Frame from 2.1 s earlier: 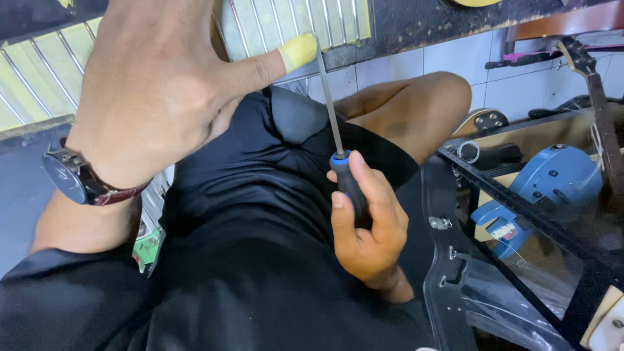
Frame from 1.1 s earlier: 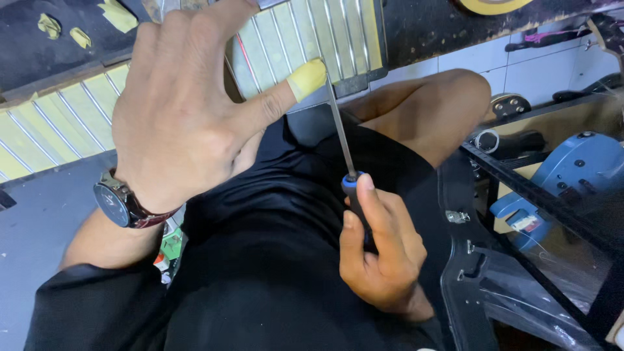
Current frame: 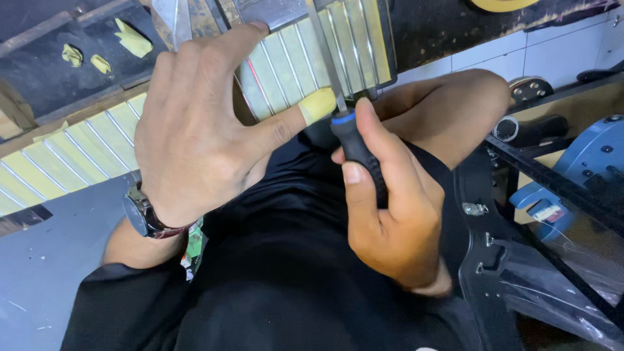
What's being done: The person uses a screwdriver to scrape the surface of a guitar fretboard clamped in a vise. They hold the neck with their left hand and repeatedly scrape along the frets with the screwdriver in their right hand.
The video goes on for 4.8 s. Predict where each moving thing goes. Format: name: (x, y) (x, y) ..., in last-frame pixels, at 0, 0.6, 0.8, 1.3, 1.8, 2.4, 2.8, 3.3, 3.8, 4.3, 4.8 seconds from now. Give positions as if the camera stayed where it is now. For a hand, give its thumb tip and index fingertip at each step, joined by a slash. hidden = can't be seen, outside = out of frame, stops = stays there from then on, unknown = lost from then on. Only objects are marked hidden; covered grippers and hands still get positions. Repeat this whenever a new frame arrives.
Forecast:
screwdriver-like file with black and blue handle: (342, 112) (359, 167) (358, 158) (348, 141) (340, 111) (345, 129) (342, 123) (359, 147) (333, 101) (337, 109) (355, 162)
left hand: (310, 115)/(257, 33) (301, 105)/(264, 38) (309, 106)/(265, 39) (294, 95)/(308, 83) (281, 94)/(313, 87) (302, 101)/(317, 86) (304, 102)/(300, 78) (294, 96)/(311, 94) (268, 94)/(291, 88) (284, 89)/(317, 80) (292, 88)/(301, 63)
right hand: (356, 170)/(366, 118) (367, 206)/(378, 162) (361, 194)/(372, 154) (353, 179)/(359, 140) (349, 165)/(353, 120) (352, 173)/(360, 129) (352, 170)/(360, 127) (366, 191)/(383, 150) (348, 153)/(349, 112) (349, 167)/(354, 125) (357, 200)/(368, 165)

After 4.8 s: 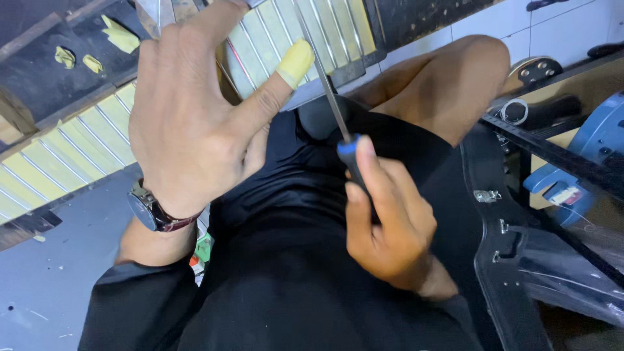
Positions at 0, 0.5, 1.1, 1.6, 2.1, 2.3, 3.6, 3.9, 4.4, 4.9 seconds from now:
screwdriver-like file with black and blue handle: (348, 141) (362, 170) (359, 156) (358, 149) (362, 164) (343, 116) (347, 133) (362, 168) (362, 166) (359, 159)
left hand: (280, 69)/(283, 38) (291, 87)/(259, 31) (293, 77)/(282, 43) (290, 74)/(296, 55) (300, 97)/(246, 15) (283, 75)/(302, 73) (274, 69)/(312, 67) (292, 81)/(253, 8) (290, 71)/(265, 20) (288, 80)/(299, 63)
right hand: (353, 180)/(362, 143) (369, 206)/(379, 166) (367, 196)/(378, 154) (368, 192)/(377, 147) (369, 199)/(377, 161) (361, 167)/(369, 118) (358, 168)/(359, 134) (364, 198)/(371, 168) (369, 200)/(376, 156) (373, 196)/(379, 148)

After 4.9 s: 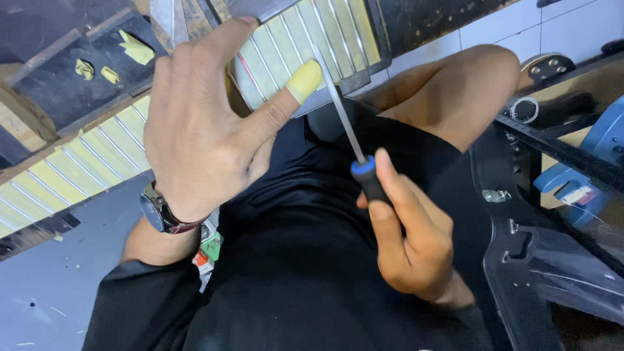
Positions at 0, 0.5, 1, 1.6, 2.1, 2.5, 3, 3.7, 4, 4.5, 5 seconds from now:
screwdriver-like file with black and blue handle: (362, 161) (354, 143) (351, 133) (336, 99) (337, 106) (334, 102) (334, 105) (368, 170) (343, 115) (350, 133) (370, 119)
left hand: (292, 84)/(302, 70) (290, 84)/(276, 40) (291, 88)/(279, 49) (288, 91)/(297, 68) (292, 83)/(300, 69) (294, 86)/(304, 75) (295, 78)/(272, 34) (308, 82)/(261, 41) (298, 71)/(262, 15) (283, 89)/(289, 54) (279, 89)/(298, 74)
right hand: (376, 198)/(382, 150) (369, 184)/(376, 134) (367, 177)/(372, 123) (359, 157)/(364, 101) (357, 164)/(363, 111) (353, 152)/(360, 97) (355, 157)/(359, 106) (372, 200)/(383, 163) (359, 170)/(367, 118) (368, 182)/(374, 128) (381, 165)/(393, 113)

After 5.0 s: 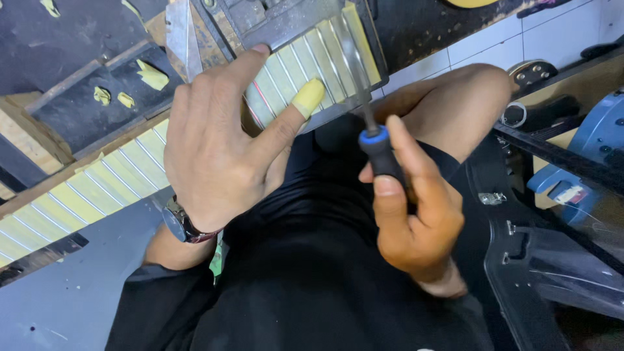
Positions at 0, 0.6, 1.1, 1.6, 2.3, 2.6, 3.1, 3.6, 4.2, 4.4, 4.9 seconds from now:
screwdriver-like file with black and blue handle: (372, 132) (366, 158) (351, 130) (373, 182) (365, 174) (374, 184) (373, 184) (370, 171) (349, 135) (383, 137) (368, 171)
left hand: (288, 108)/(308, 96) (299, 109)/(303, 97) (314, 115)/(267, 56) (315, 118)/(268, 52) (300, 106)/(292, 103) (293, 95)/(284, 101) (308, 107)/(269, 55) (315, 108)/(264, 52) (299, 100)/(291, 85) (300, 103)/(292, 82) (291, 94)/(300, 105)
right hand: (385, 174)/(394, 125) (383, 194)/(384, 153) (370, 173)/(371, 128) (381, 211)/(386, 177) (369, 205)/(379, 182) (376, 217)/(380, 190) (375, 212)/(380, 185) (371, 204)/(383, 171) (361, 174)/(367, 138) (391, 180)/(401, 142) (376, 205)/(379, 179)

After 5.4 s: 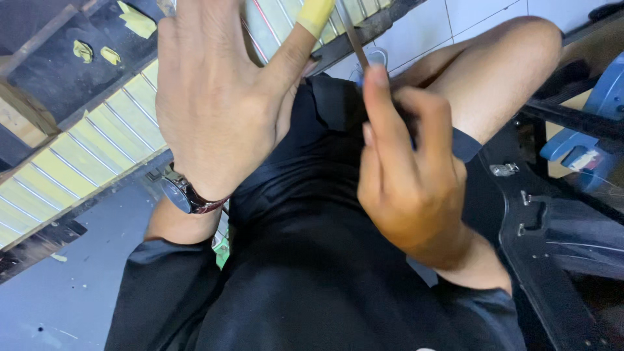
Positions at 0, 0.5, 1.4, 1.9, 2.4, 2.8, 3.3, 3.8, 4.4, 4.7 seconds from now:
screwdriver-like file with black and blue handle: (367, 72) (376, 101) (380, 98) (373, 102) (389, 134) (379, 99) (387, 112) (387, 118) (387, 129) (365, 69)
left hand: (290, 25)/(299, 19) (303, 25)/outside (292, 20)/(310, 17) (301, 32)/(307, 23) (289, 21)/outside (307, 27)/outside (318, 39)/outside (307, 37)/outside (304, 19)/(296, 4) (289, 13)/outside
right hand: (380, 121)/(375, 81) (384, 140)/(384, 100) (395, 143)/(404, 97) (390, 147)/(394, 102) (390, 164)/(394, 136) (387, 138)/(389, 99) (397, 151)/(406, 110) (399, 155)/(407, 113) (395, 167)/(404, 128) (378, 114)/(376, 67)

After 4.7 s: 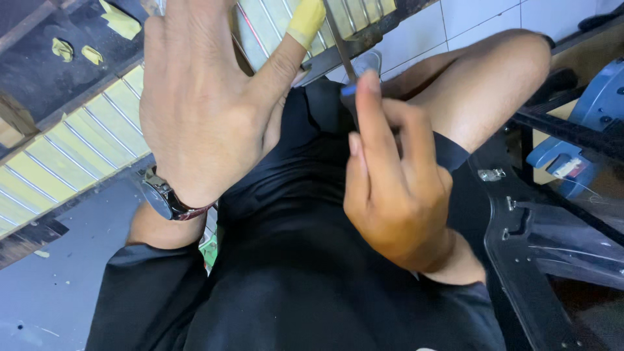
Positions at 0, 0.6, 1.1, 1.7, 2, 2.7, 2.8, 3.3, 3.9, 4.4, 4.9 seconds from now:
screwdriver-like file with black and blue handle: (354, 84) (376, 147) (382, 154) (366, 106) (379, 140) (404, 130) (389, 136) (374, 126) (361, 84) (367, 104) (399, 81)
left hand: (277, 24)/(300, 3) (299, 51)/outside (304, 51)/outside (300, 31)/(292, 19) (285, 35)/(282, 35) (279, 55)/(295, 69) (282, 56)/(293, 57) (267, 40)/(320, 26) (288, 30)/(315, 26) (305, 30)/outside (298, 27)/(287, 14)
right hand: (366, 129)/(364, 82) (376, 172)/(378, 147) (380, 167)/(383, 152) (371, 145)/(381, 104) (386, 175)/(398, 140) (411, 171)/(431, 131) (398, 174)/(413, 136) (389, 155)/(369, 133) (374, 136)/(382, 91) (379, 146)/(387, 102) (407, 127)/(425, 79)

